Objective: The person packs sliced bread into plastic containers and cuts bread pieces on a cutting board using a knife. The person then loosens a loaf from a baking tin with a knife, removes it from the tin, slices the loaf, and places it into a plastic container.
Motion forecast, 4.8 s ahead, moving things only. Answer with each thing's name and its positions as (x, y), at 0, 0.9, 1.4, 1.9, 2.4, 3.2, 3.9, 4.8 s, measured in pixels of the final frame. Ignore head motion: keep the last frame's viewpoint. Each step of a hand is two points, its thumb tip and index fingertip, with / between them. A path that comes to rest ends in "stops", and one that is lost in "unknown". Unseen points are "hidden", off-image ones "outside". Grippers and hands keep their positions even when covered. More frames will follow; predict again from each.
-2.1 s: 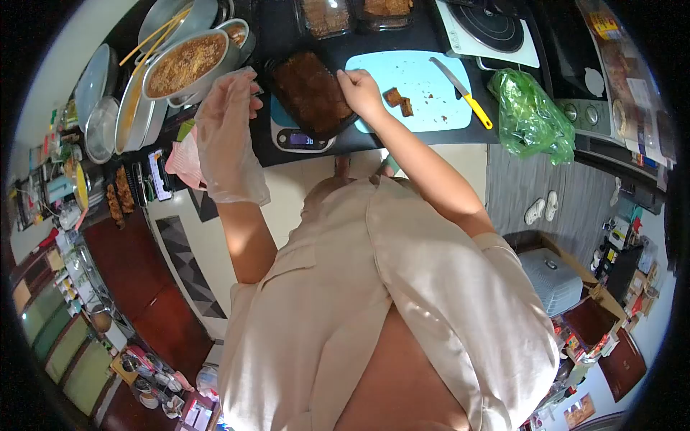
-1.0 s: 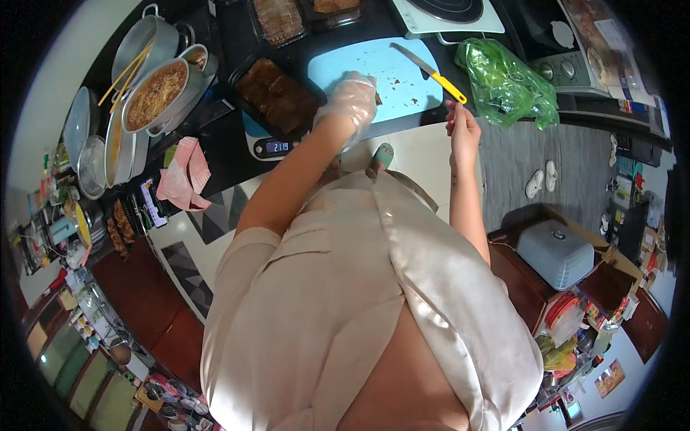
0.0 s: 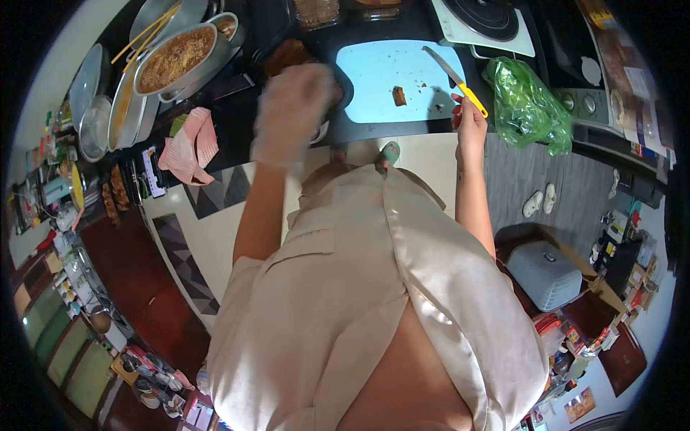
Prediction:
black plastic container of sliced bread: (300, 73) (300, 73) (300, 73) (300, 73) (302, 73) (310, 36) outside outside
small oblong bread piece: (399, 96) (404, 82) (335, 89) hidden hidden hidden hidden hidden
left hand: (327, 85)/(323, 76) (405, 99)/(403, 88) (338, 94)/(332, 82) (316, 98)/(314, 89) (335, 97)/(314, 98) (290, 83)/(276, 86) (288, 89)/(277, 90) (330, 58)/(326, 51)
right hand: (465, 98)/(451, 99) (476, 101)/(462, 99) (461, 94)/(448, 98) (363, 92)/(357, 90) (348, 84)/(341, 86) (357, 54)/(347, 53) (346, 9)/(344, 12) (402, 52)/(395, 62)

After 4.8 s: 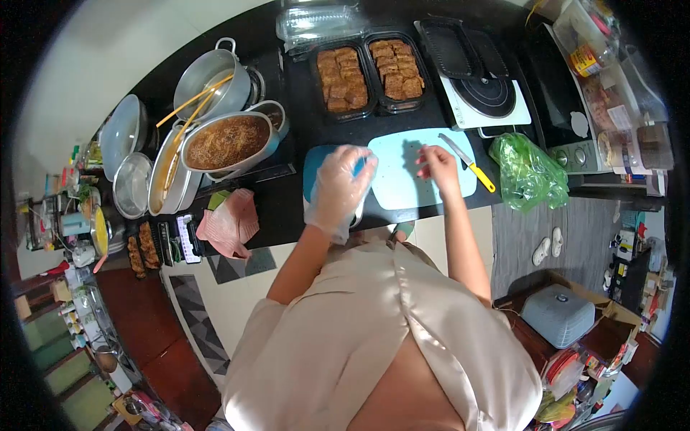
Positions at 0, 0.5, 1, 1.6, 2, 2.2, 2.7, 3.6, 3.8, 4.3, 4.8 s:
yellow-handled knife: (469, 162) (469, 162) (469, 162) (469, 162) (469, 168) (465, 174) (474, 168) (460, 155) (454, 153) (457, 149) (437, 166)
oval metal baking tin: (229, 145) (230, 144) (237, 155) (354, 134) (364, 148) (379, 156) (401, 166) (405, 175) (408, 173) (403, 170) (399, 167)
oval sesame-topped loaf: (227, 142) (227, 142) (234, 155) (356, 134) (366, 147) (384, 157) (409, 170) (412, 177) (414, 176) (409, 171) (404, 168)
left hand: (374, 162)/(369, 154) (256, 175)/(270, 168) (221, 182)/(263, 163) (315, 134)/(349, 117) (331, 151)/(369, 137) (362, 161)/(382, 150) (389, 163)/(405, 164) (410, 164)/(405, 149) (413, 151)/(415, 132) (404, 141)/(410, 127) (393, 142)/(397, 127)
right hand: (424, 145)/(417, 154) (261, 121)/(264, 124) (276, 148)/(261, 136) (433, 178)/(430, 165) (481, 182)/(480, 167) (476, 193)/(474, 180) (485, 168)/(484, 163) (466, 146)/(469, 156) (454, 147)/(459, 154) (459, 143)/(461, 147) (436, 160)/(438, 162)

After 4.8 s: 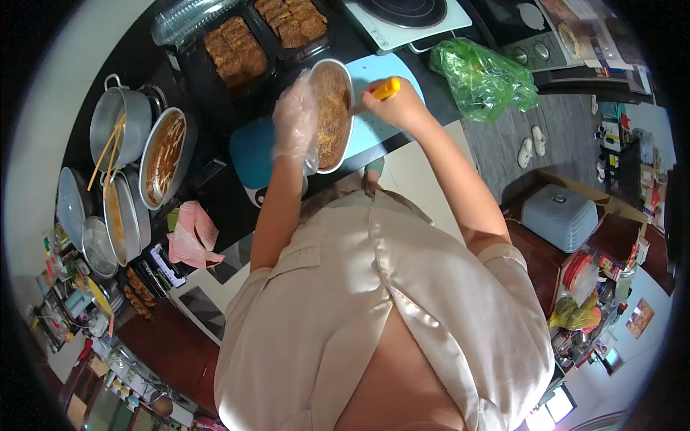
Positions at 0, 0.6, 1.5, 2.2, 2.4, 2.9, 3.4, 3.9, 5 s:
yellow-handled knife: (368, 101) (373, 131) (398, 115) (382, 90) (378, 96) (372, 151) (404, 138) (375, 100) (401, 102)
oval metal baking tin: (327, 116) (313, 134) (330, 128) (329, 131) (328, 129) (329, 112) (327, 124) (333, 134) (327, 138)
oval sesame-topped loaf: (330, 116) (313, 134) (333, 128) (331, 131) (330, 129) (331, 112) (329, 124) (334, 135) (330, 144)
left hand: (307, 94)/(307, 75) (263, 125)/(255, 111) (343, 101)/(344, 92) (325, 96)/(321, 97) (323, 95)/(320, 97) (308, 90)/(305, 82) (304, 105)/(300, 92) (311, 115)/(311, 104) (340, 105)/(327, 102)
right hand: (361, 96)/(367, 97) (368, 121)/(375, 121) (397, 106)/(399, 109) (374, 93)/(376, 85) (374, 92)/(378, 90) (369, 143)/(369, 154) (410, 126)/(394, 130) (362, 100)/(357, 91) (403, 122)/(392, 101)

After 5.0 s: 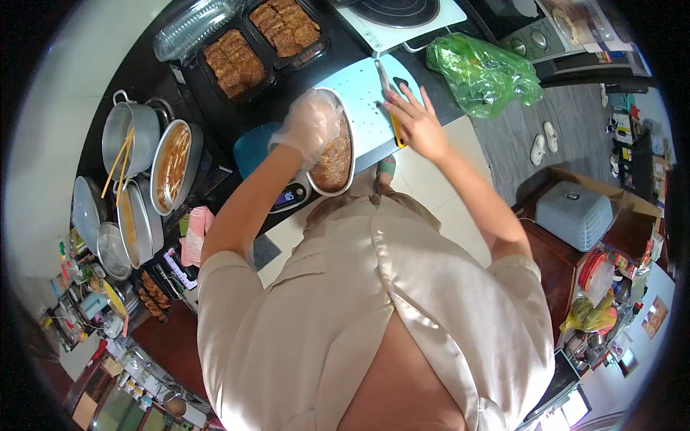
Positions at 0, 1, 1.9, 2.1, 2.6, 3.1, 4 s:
yellow-handled knife: (390, 102) (386, 74) stops
oval metal baking tin: (328, 142) (349, 141) (361, 121) (371, 113) (367, 129) (369, 127) (403, 102)
oval sesame-topped loaf: (331, 148) (349, 141) (356, 122) (367, 114) (361, 129) (364, 125) (331, 105)
left hand: (338, 109)/(326, 107) (325, 98)/(341, 118) (305, 80)/(358, 96) (315, 79)/(339, 87) (317, 71)/(360, 96) (331, 79)/(379, 96) (299, 78)/(349, 77)
right hand: (402, 122)/(388, 102) (394, 128)/(385, 121) (404, 100)/(397, 97) (418, 90)/(411, 89) (409, 101)/(401, 102) (413, 93)/(400, 105) (445, 71)/(433, 80)

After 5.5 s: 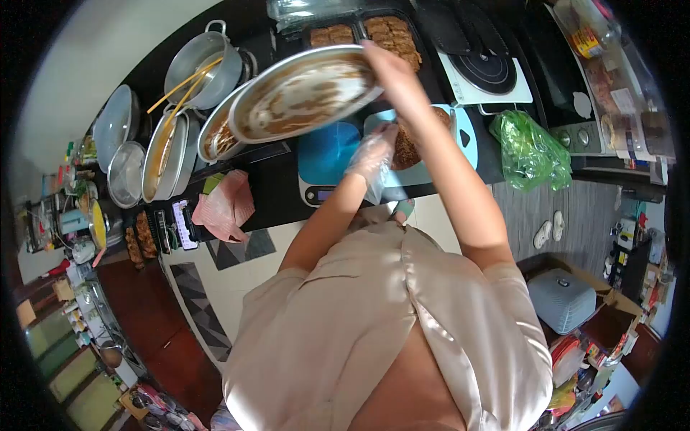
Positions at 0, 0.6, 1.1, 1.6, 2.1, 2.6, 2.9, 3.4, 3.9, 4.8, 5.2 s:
yellow-handled knife: (454, 127) (454, 127) (458, 148) (475, 158) (478, 162) (471, 146) (472, 156) (468, 147) (468, 168) (476, 181) (477, 174)
oval metal baking tin: (307, 94) (232, 113) stops
left hand: (396, 132)/(393, 123) (413, 140)/(396, 116) (430, 148)/(428, 104) (443, 163)/(444, 123) (454, 153)/(447, 125) (453, 149)/(445, 127) (450, 149)/(441, 129) (454, 153)/(444, 131) (449, 150)/(444, 125) (456, 121)/(457, 125) (453, 122)/(456, 119)
right hand: (367, 44)/(354, 55) (245, 64)/(258, 73) (449, 172)/(463, 166) (468, 176)/(472, 168) (463, 182)/(468, 163) (459, 173)/(463, 149) (461, 183)/(464, 159) (455, 171)/(460, 147) (455, 191)/(461, 172) (471, 199)/(473, 187) (474, 193)/(480, 179)

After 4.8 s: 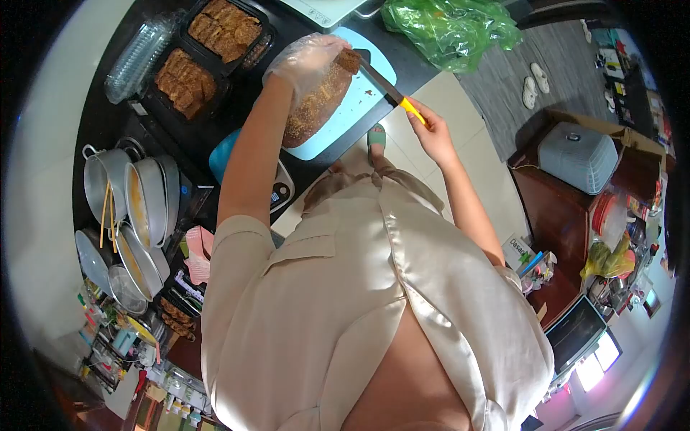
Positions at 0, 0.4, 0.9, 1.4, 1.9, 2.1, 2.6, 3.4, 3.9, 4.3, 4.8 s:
yellow-handled knife: (397, 96) (388, 92) (367, 92) (346, 77) (347, 79) (351, 81) (352, 85) (377, 107) (340, 83) (332, 77) (360, 100)
left hand: (339, 46)/(345, 47) (331, 51)/(337, 44) (346, 90)/(319, 64) (342, 86)/(323, 68) (344, 87)/(321, 66) (343, 88)/(322, 67) (342, 88)/(323, 70) (340, 105)/(312, 77) (338, 99)/(316, 77) stops
right hand: (408, 115)/(404, 100) (404, 109)/(402, 90) (381, 114)/(373, 92) (363, 98)/(356, 77) (368, 103)/(357, 77) (367, 105)/(360, 79) (368, 110)/(360, 84) (389, 131)/(384, 106) (357, 105)/(345, 79) (348, 100)/(337, 73) (371, 121)/(361, 93)

